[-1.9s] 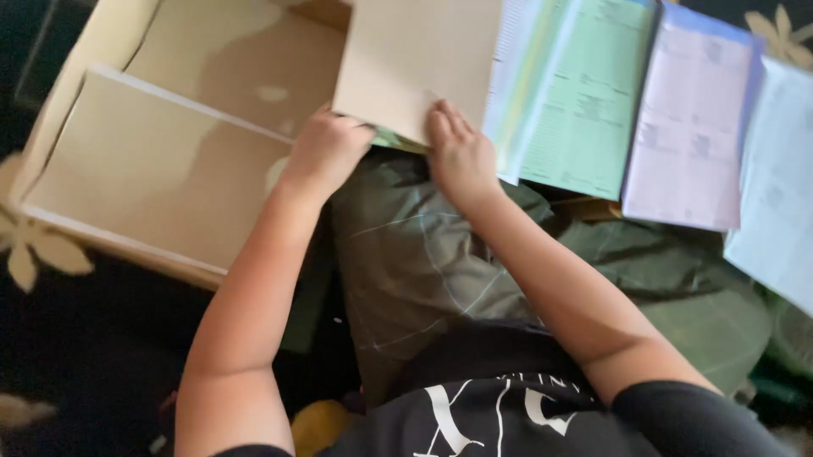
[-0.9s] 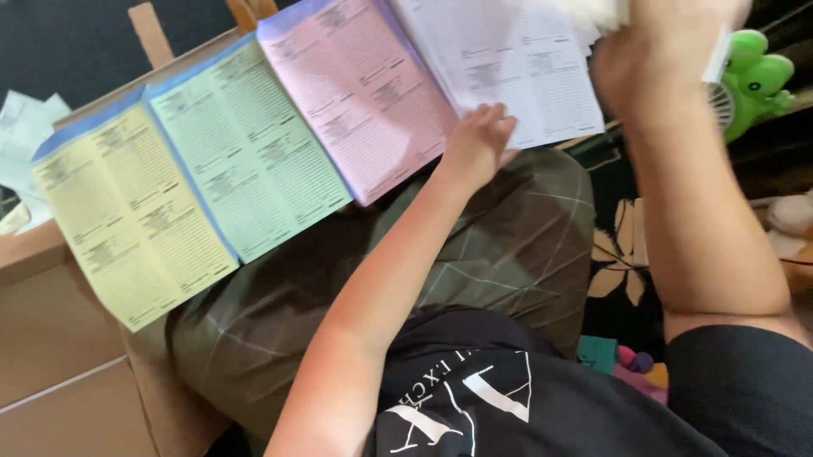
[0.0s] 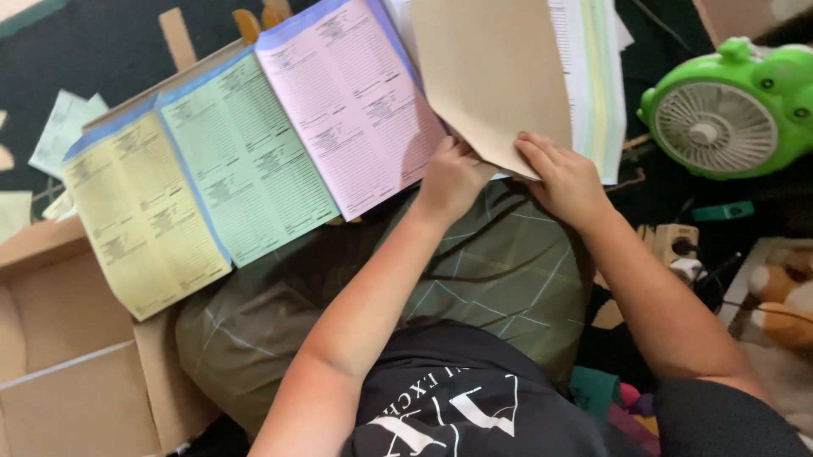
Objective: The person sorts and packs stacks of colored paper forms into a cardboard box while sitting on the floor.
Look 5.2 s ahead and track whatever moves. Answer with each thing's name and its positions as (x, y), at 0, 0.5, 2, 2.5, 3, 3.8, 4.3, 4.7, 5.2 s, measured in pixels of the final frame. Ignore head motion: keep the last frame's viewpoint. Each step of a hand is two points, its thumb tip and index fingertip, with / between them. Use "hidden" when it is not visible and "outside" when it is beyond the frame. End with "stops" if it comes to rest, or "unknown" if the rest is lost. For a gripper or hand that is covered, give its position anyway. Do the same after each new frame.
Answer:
bundle of colored paper forms with brown cover: (514, 79) (396, 65) (348, 109) (359, 102) (224, 150) (208, 184) (211, 181) (241, 133) (131, 217)
left hand: (508, 166)/(499, 168) (383, 212)/(357, 179) (372, 212)/(359, 199) (328, 201)/(328, 197) (268, 257)/(246, 239) (226, 254)/(227, 264) (227, 251)/(234, 263) (169, 265)/(169, 258) (181, 306)/(147, 286)
right hand: (523, 175)/(514, 143) (427, 97)/(403, 83) (407, 185)/(388, 166) (422, 167)/(399, 152) (272, 185)/(259, 177) (291, 242)/(268, 222) (296, 242)/(270, 221) (321, 172)/(311, 168) (185, 242)/(175, 244)

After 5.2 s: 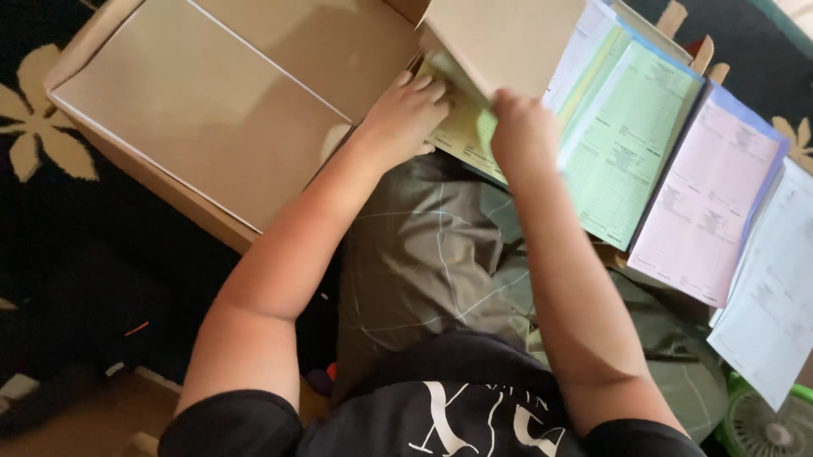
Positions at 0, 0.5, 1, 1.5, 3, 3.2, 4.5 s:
bundle of colored paper forms with brown cover: (521, 61) (507, 68) (696, 100) (642, 168) (713, 157) (783, 161) (614, 198)
left hand: (425, 152)/(441, 112) (431, 115)/(413, 122) (530, 78)/outside (578, 133)/(550, 114) (657, 147)/(689, 113) (656, 151)/(674, 88) (551, 197)/(535, 186)
right hand: (521, 128)/(499, 113) (465, 148)/(475, 132) (782, 165)/(787, 154) (719, 207)/(704, 218) (720, 205)/(741, 166) (780, 249)/outside (683, 216)/(686, 218)

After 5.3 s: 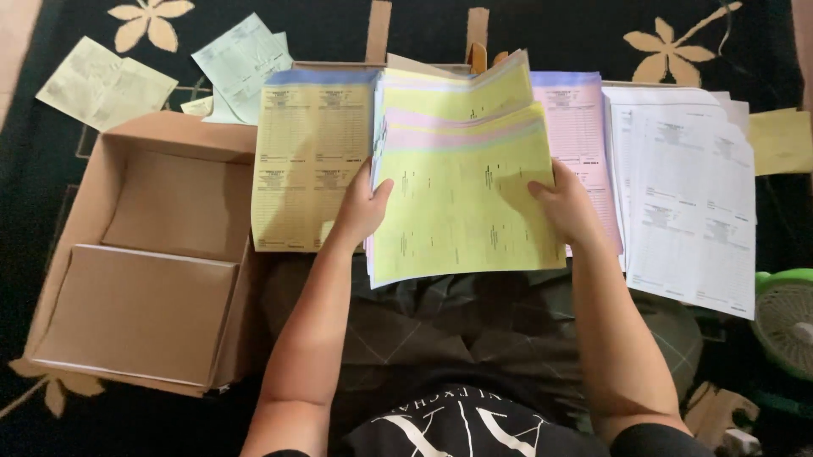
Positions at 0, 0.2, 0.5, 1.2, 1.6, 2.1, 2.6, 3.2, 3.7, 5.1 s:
bundle of colored paper forms with brown cover: (464, 180) (489, 127) (482, 172) (481, 200) (458, 178) (480, 185) (481, 141) (466, 145) (480, 183) (474, 137)
left hand: (390, 178)/(374, 145) (393, 182)/(364, 140) (392, 166)/(342, 142) (387, 205)/(363, 166) (411, 194)/(423, 171) (383, 183)/(343, 155) (386, 175)/(392, 156) (408, 170)/(411, 154) (388, 190)/(361, 152) (390, 174)/(396, 154)
right hand: (527, 186)/(530, 158) (568, 186)/(581, 155) (562, 176)/(579, 162) (543, 211)/(570, 186) (498, 197)/(493, 176) (564, 186)/(584, 169) (540, 190)/(545, 175) (506, 179)/(514, 164) (561, 197)/(577, 179) (529, 185)/(532, 166)

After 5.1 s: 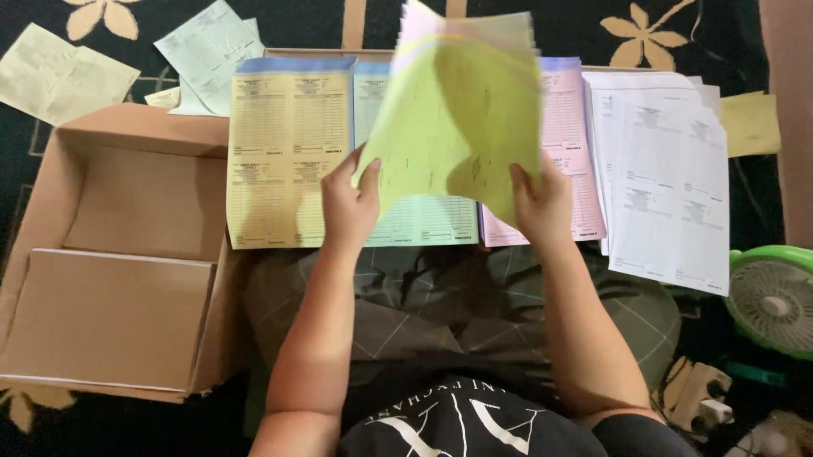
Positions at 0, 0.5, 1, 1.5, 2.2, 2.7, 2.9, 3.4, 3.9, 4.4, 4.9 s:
bundle of colored paper forms with brown cover: (457, 121) (439, 138) (452, 129) (445, 143) (439, 136) (449, 166) (438, 159) (453, 120) (435, 163) (438, 124) (437, 149)
left hand: (372, 161)/(378, 140) (370, 167)/(352, 144) (360, 182)/(324, 139) (395, 166)/(407, 148) (374, 163)/(365, 153) (348, 193)/(317, 154) (345, 158)/(302, 148) (341, 189)/(326, 152) (336, 185)/(323, 157) (357, 158)/(341, 153) (334, 182)/(302, 142)
right hand: (514, 169)/(516, 150) (500, 162)/(526, 145) (526, 186)/(548, 152) (475, 162)/(473, 139) (486, 162)/(507, 142) (531, 189)/(554, 155) (504, 155)/(525, 136) (512, 183)/(520, 162) (532, 175)/(544, 140) (491, 144)/(522, 130) (534, 174)/(556, 133)

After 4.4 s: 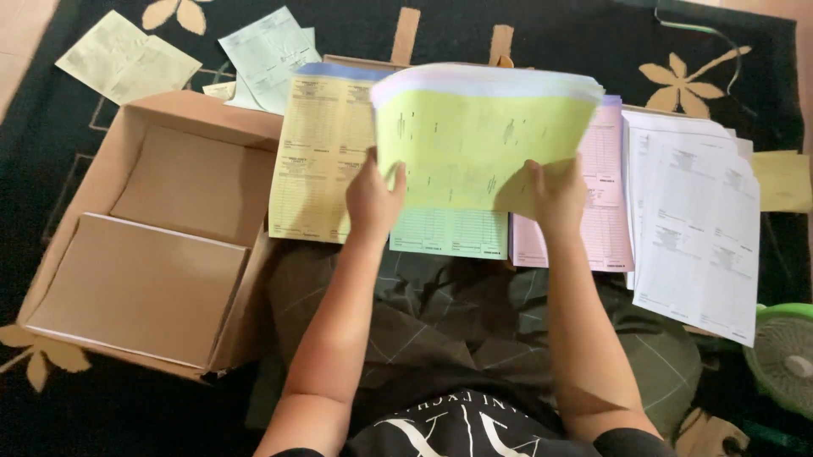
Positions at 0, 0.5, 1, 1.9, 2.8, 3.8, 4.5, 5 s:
bundle of colored paper forms with brown cover: (483, 140) (487, 160) (471, 159) (479, 157) (496, 192) (522, 183) (514, 173) (554, 114)
left hand: (404, 162)/(388, 156) (386, 179)/(362, 138) (422, 173)/(433, 159) (425, 167)/(439, 150) (401, 194)/(394, 178) (478, 180)/(432, 150) (463, 170)/(419, 137) (464, 171)/(441, 117)
right hand: (529, 165)/(561, 156) (574, 195)/(601, 159) (504, 175)/(505, 154) (515, 177)/(517, 161) (466, 189)/(468, 152) (551, 188)/(558, 173) (538, 181)/(549, 170) (554, 175)/(554, 164)

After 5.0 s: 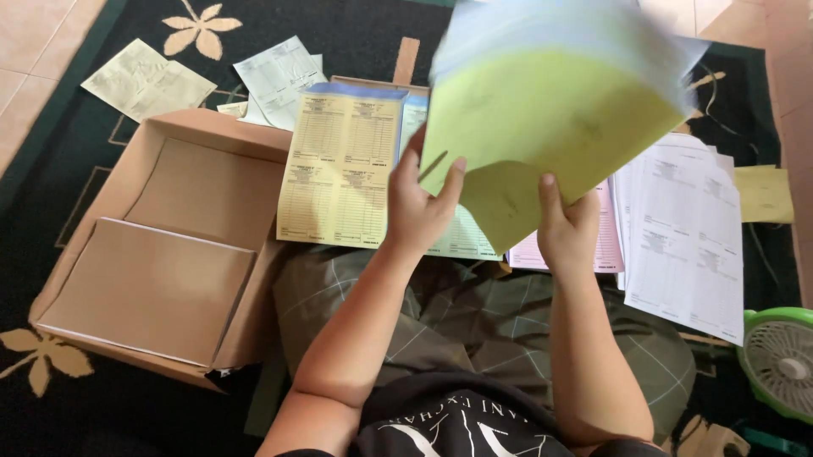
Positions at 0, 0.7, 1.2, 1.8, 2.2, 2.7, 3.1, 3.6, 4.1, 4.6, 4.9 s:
bundle of colored paper forms with brown cover: (540, 114) (537, 114) (506, 138) (494, 125) (523, 127) (480, 139) (502, 149) (496, 130) (498, 149) (534, 118) (494, 162)
left hand: (461, 166)/(440, 117) (460, 169)/(445, 131) (465, 195)/(470, 154) (445, 164)/(415, 151) (458, 172)/(434, 135) (449, 179)/(453, 151) (448, 150)/(405, 103) (438, 174)/(441, 148) (438, 151)/(413, 129) (455, 173)/(443, 142) (429, 176)/(389, 148)
right hand: (542, 171)/(542, 161) (524, 184)/(529, 170) (498, 189)/(499, 178) (497, 164)/(514, 157) (517, 182)/(527, 163) (482, 178)/(476, 167) (540, 170)/(541, 159) (497, 177)/(499, 174) (519, 158)/(534, 143) (514, 180)/(525, 166) (525, 198)/(522, 204)

